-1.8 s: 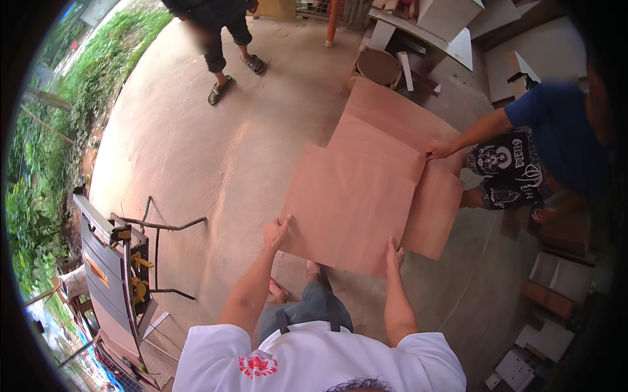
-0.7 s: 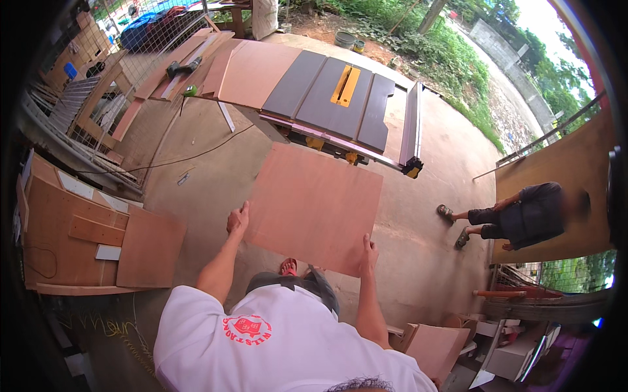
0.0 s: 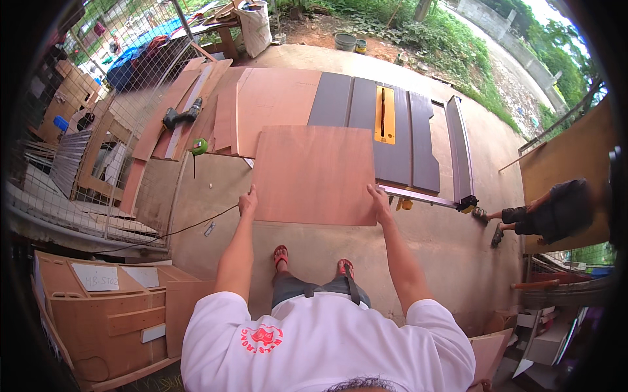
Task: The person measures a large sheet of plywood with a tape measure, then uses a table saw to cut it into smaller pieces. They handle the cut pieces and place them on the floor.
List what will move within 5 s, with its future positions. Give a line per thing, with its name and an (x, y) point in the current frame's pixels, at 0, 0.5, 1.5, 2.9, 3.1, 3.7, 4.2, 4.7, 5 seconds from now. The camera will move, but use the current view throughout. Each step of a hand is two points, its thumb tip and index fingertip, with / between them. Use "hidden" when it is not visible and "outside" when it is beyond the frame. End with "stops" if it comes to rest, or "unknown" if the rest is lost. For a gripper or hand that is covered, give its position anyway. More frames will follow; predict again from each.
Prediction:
square plywood panel: (315, 173) (314, 152) stops
green tape measure: (199, 146) (199, 146) (322, 278) (451, 340) (447, 347) (443, 348) (442, 346) stops
left hand: (253, 186)/(251, 196) (225, 164)/(222, 168) (328, 264)/(329, 263) (445, 332)/(441, 331) (440, 339)/(434, 339) (435, 341)/(430, 341) (435, 338)/(430, 339) stops
right hand: (368, 184)/(372, 186) (375, 240)/(374, 247) (345, 272)/(340, 274) (456, 359)/(457, 369) (458, 355)/(460, 366) (460, 355)/(465, 367) unknown

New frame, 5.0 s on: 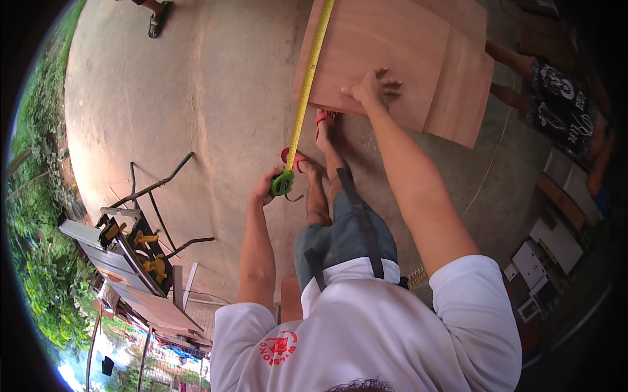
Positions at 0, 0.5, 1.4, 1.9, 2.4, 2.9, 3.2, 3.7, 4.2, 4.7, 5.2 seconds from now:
green tape measure: (282, 182) (287, 201) (286, 188) (286, 186) (283, 186) (281, 186) (280, 185) (235, 158) (194, 41) (208, 31) (208, 40)
left hand: (280, 169)/(288, 167) (285, 189)/(291, 186) (283, 175)/(289, 171) (283, 173)/(288, 169) (280, 172)/(287, 170) (278, 171)/(286, 168) (277, 172)/(284, 169) (238, 150)/(241, 146) (203, 42)/(203, 42) (217, 28)/(219, 33) (221, 36)/(224, 42)
right hand: (344, 90)/(388, 69) (344, 92)/(388, 71) (344, 90)/(390, 71) (346, 90)/(392, 69) (346, 89)/(392, 68) (344, 88)/(393, 70) (344, 88)/(392, 68) (337, 91)/(382, 73) (338, 91)/(376, 74) (338, 106)/(382, 83) (345, 108)/(391, 86)

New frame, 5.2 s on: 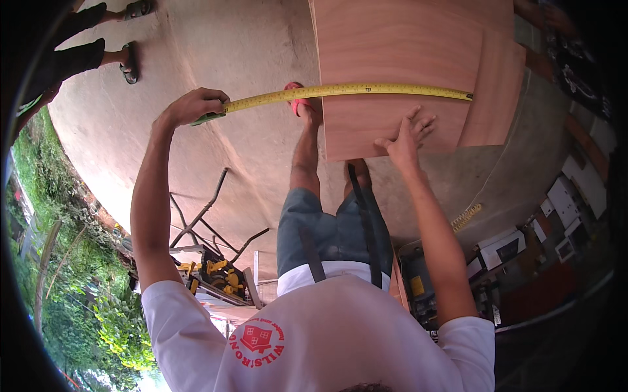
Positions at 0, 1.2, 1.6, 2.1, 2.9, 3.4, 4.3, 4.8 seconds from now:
square plywood panel: (276, 343) (276, 343) (276, 343) (276, 343) (262, 333) (250, 312) (264, 350) (254, 372)
green tape measure: (207, 116) (298, 239) (353, 260) (351, 272) (301, 313) (261, 318) stops
left hand: (220, 110)/(224, 105) (290, 226)/(280, 211) (341, 258)/(344, 255) (342, 272)/(346, 263) (297, 313)/(299, 307) (258, 312)/(257, 316) (277, 297)/(276, 289) (272, 295)/(269, 281)
right hand: (376, 141)/(420, 107) (389, 111)/(422, 81) (373, 114)/(388, 90) (286, 225)/(286, 210) (239, 294)/(240, 283) (238, 292)/(239, 278) (270, 312)/(278, 305) (256, 321)/(260, 315)

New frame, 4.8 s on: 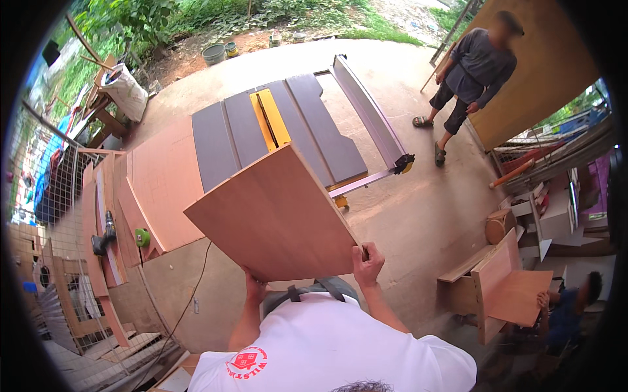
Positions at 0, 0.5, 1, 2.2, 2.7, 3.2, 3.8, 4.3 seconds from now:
square plywood panel: (277, 218) (306, 207) (310, 209) (174, 193) (221, 214) (324, 197) (328, 192) (338, 179)
right hand: (353, 247)/(362, 254) (370, 241)/(374, 245) (382, 225)/(387, 233) (280, 165)/(276, 167) (292, 186)/(292, 182) (377, 185)/(382, 182) (395, 199)/(391, 209) (396, 187)/(401, 184)

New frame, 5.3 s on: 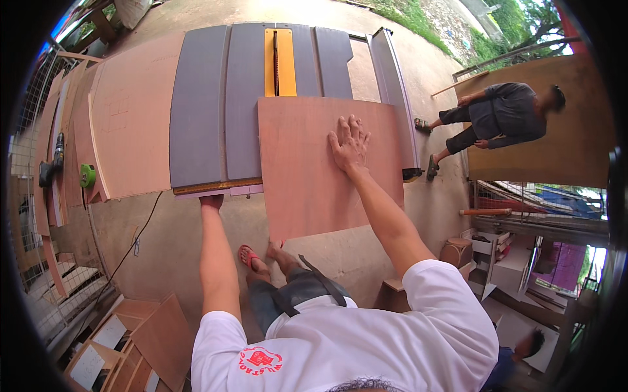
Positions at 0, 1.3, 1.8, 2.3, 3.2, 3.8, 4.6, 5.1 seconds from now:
square plywood panel: (332, 164) (327, 158) (331, 150) (328, 138) (334, 136) (333, 132) (328, 102) (326, 89)
left hand: (203, 178)/(211, 173) (275, 219)/(278, 227) (270, 209)/(274, 219) (267, 194)/(270, 205) (262, 205)/(260, 190) (262, 198)/(261, 184) (259, 163)/(260, 146) (257, 145)/(258, 133)

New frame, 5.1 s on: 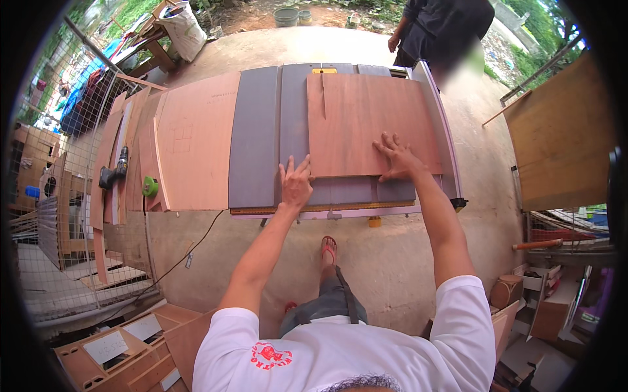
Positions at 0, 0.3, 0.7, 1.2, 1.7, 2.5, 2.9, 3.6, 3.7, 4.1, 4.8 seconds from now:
square plywood panel: (371, 124) (369, 115) (369, 108) (366, 98) (366, 91) (369, 86) (372, 85) (367, 63) (365, 59) (363, 53) (363, 60)
narrow plywood offcut strip: hidden hidden hidden hidden hidden (314, 84) (314, 81) (314, 80) (314, 79) (309, 78) (272, 96)
left hand: (309, 177)/(310, 166) (308, 166)/(310, 155) (307, 157)/(309, 147) (307, 143)/(309, 136) (308, 133)/(309, 125) (308, 126)/(308, 117) (307, 122)/(307, 111) (307, 123)/(307, 108) (307, 123)/(308, 109) (292, 120)/(292, 108) (256, 146)/(248, 132)

